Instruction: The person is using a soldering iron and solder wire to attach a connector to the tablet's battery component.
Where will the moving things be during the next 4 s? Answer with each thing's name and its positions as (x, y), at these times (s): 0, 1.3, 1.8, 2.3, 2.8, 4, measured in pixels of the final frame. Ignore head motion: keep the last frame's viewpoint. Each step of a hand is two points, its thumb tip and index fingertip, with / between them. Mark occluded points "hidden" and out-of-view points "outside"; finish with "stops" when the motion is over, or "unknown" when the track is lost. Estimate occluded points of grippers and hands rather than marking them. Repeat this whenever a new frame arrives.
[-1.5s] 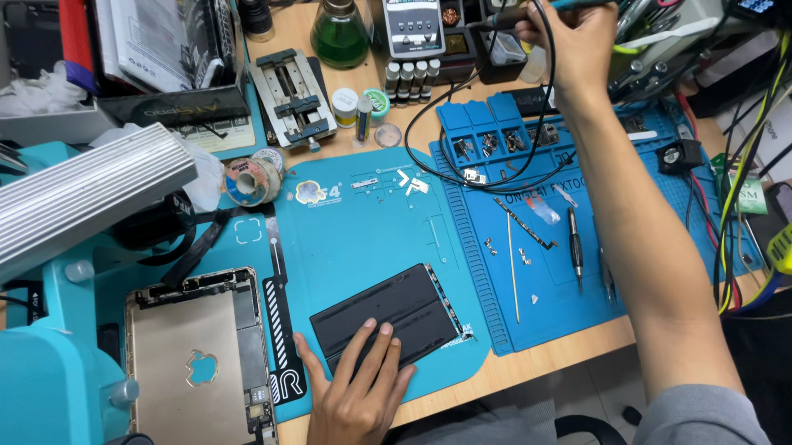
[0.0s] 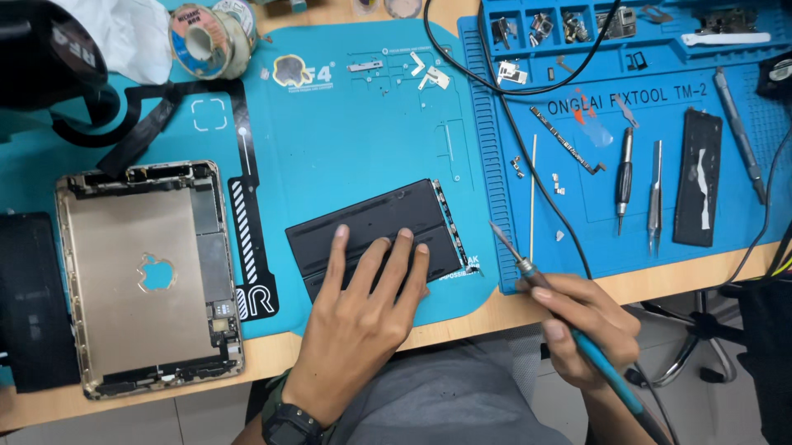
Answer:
teal-handled soldering iron: (579, 339) (588, 318) (582, 321) (579, 321) (574, 321) (625, 294)
black tablet battery: (375, 244) (369, 250) (368, 251) (369, 250) (368, 249) (349, 240)
left hand: (425, 286)/(422, 249) (425, 293)/(432, 259) (422, 295)/(434, 262) (422, 296)/(435, 260) (423, 296)/(434, 261) (387, 296)/(386, 261)
right hand: (551, 316)/(538, 290) (539, 293)/(529, 274) (535, 295)/(526, 276) (533, 296)/(524, 276) (530, 297)/(522, 277) (594, 270)/(577, 252)

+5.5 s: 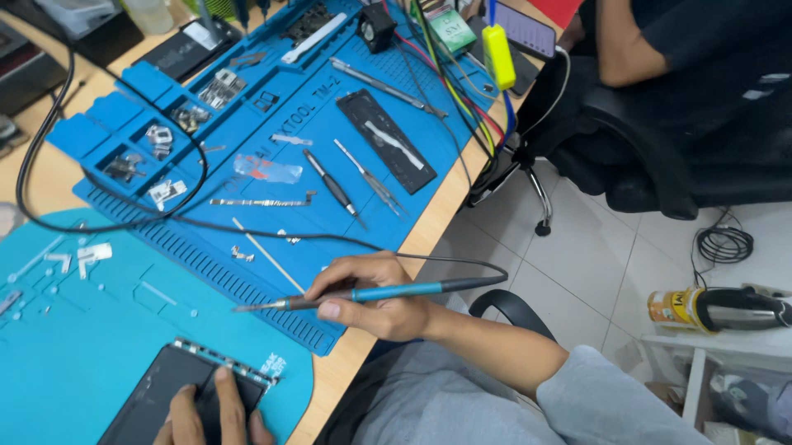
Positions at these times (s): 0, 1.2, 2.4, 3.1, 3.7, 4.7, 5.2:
teal-handled soldering iron: (369, 294) (361, 291) (364, 307) (356, 316) (355, 321) (352, 325) (352, 327)
black tablet battery: hidden (158, 426) outside stops
right hand: (322, 303)/(310, 290) (317, 302)/(306, 288) (321, 316)/(322, 311) (313, 327)/(322, 318) (313, 333)/(323, 322) stops

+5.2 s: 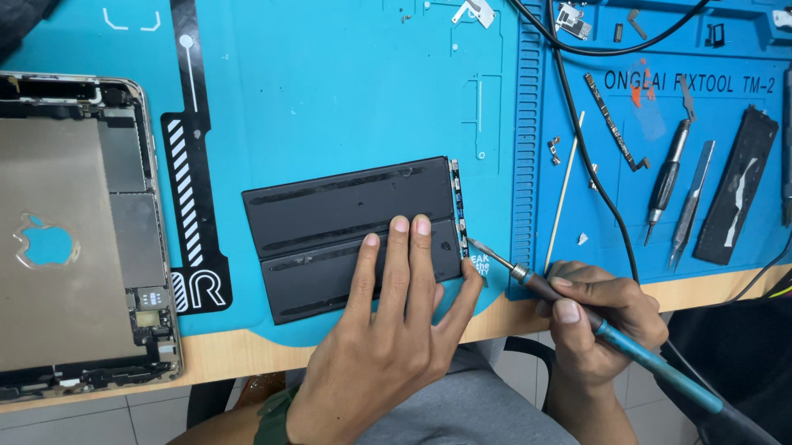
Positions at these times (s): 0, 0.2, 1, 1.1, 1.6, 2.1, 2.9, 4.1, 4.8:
teal-handled soldering iron: (614, 335) (614, 335) (611, 337) (610, 337) (612, 340) (614, 344) (611, 339) (621, 326) (626, 317)
left hand: (452, 294)/(468, 259) (453, 294)/(467, 260) (453, 294)/(464, 261) (453, 295)/(465, 261) (451, 294)/(464, 262) (453, 295)/(464, 264) (454, 298)/(466, 263) (438, 286)/(466, 260) outside
right hand: (561, 296)/(560, 290) (561, 297)/(560, 291) (558, 299)/(559, 292) (558, 299)/(558, 291) (560, 303)/(559, 295) (560, 306)/(560, 298) (558, 302)/(560, 293) (578, 286)/(579, 273) (600, 285)/(596, 252)

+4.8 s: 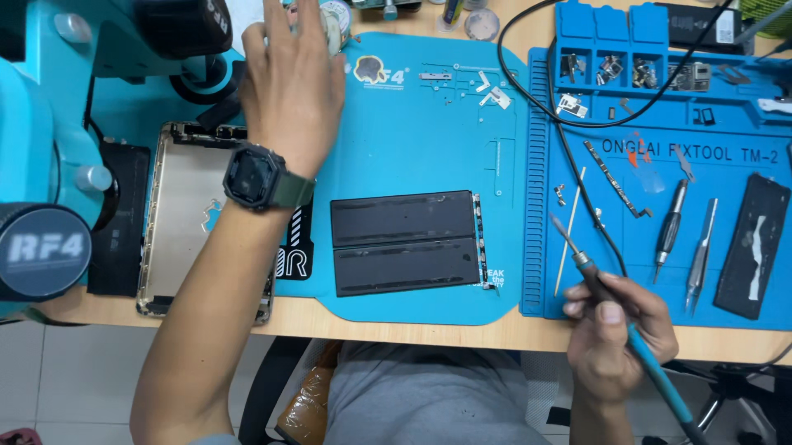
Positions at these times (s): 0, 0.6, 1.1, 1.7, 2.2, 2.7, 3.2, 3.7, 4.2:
teal-handled soldering iron: (634, 336) (617, 302) (587, 322) (604, 303) (571, 268) (604, 290) (633, 359) (620, 339) (611, 342)
spool of solder wire: (319, 30) (488, 225) (459, 287) (401, 161) (406, 147) stops
left hand: (339, 60)/outside (483, 242)/(509, 208) (458, 311)/(490, 267) (406, 188)/(422, 150) (437, 218)/(490, 192) (463, 217)/(483, 221) (452, 233)/(470, 236) (472, 238)/(460, 243) (470, 237)/(459, 243)
right hand: (607, 304)/(607, 280) (534, 278)/(601, 238) (507, 306)/(562, 268) (530, 261)/(588, 254) (516, 226)/(559, 217) (548, 248)/(591, 251) (580, 314)/(593, 281) (564, 300)/(561, 289) (552, 299)/(552, 288)

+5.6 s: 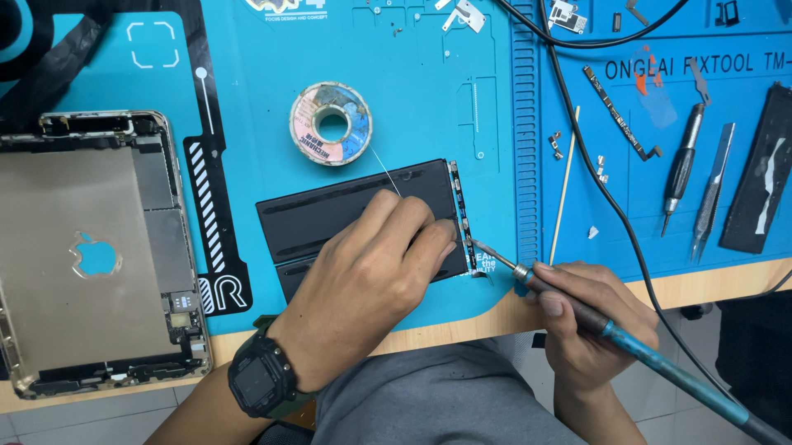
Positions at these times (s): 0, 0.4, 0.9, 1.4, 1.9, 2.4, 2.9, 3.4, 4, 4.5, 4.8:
teal-handled soldering iron: (618, 335) (619, 334) (615, 338) (616, 335) (620, 333) (631, 332) (633, 327) (626, 323) (614, 319) (594, 319) (542, 312)
left hand: (443, 231)/(431, 245) (443, 231)/(429, 245) (433, 231)/(439, 243) (440, 285)/(439, 235) (440, 264)/(443, 238) (445, 273)/(445, 245) (445, 261)/(444, 248) (441, 265)/(443, 250) (446, 271)/(443, 253) (448, 266)/(441, 256) (440, 259)/(442, 257)
right hand: (547, 290)/(542, 270) (549, 292)/(543, 271) (547, 291)/(540, 271) (548, 289)/(542, 271) (548, 289)/(541, 270) (564, 290)/(554, 269) (566, 280)/(557, 261) (557, 281)/(552, 256) (544, 279)/(544, 254) (528, 287)/(556, 259) (467, 288)/(514, 258)

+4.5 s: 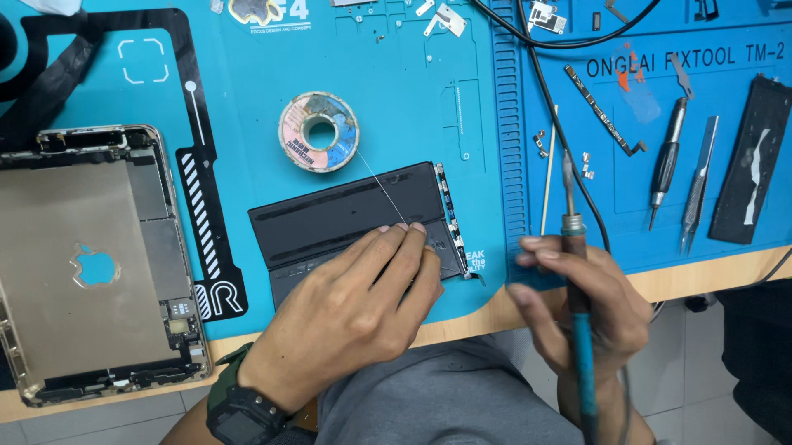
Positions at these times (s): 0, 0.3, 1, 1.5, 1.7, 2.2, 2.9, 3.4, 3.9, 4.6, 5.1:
teal-handled soldering iron: (580, 315) (529, 310) (524, 315) (568, 311) (567, 312) (548, 316) (529, 320) (596, 340) (606, 329) (566, 346) (563, 345)
left hand: (434, 268)/(428, 258) (426, 261)/(428, 259) (427, 274)/(429, 265) (435, 274)/(424, 273) (433, 273)/(424, 274) (435, 284)/(419, 293) (442, 277)/(422, 294) (406, 254)/(430, 240) (383, 224)/(422, 238) (407, 210)/(419, 222) (408, 209)/(419, 215)
right hand: (515, 286)/(542, 258) (457, 289)/(499, 258) (459, 297)/(491, 259) (513, 281)/(546, 251) (512, 281)/(544, 253) (490, 286)/(518, 258) (469, 293)/(494, 264) (558, 301)/(563, 265) (555, 292)/(571, 261) (511, 297)/(518, 283) (507, 298)/(513, 287)

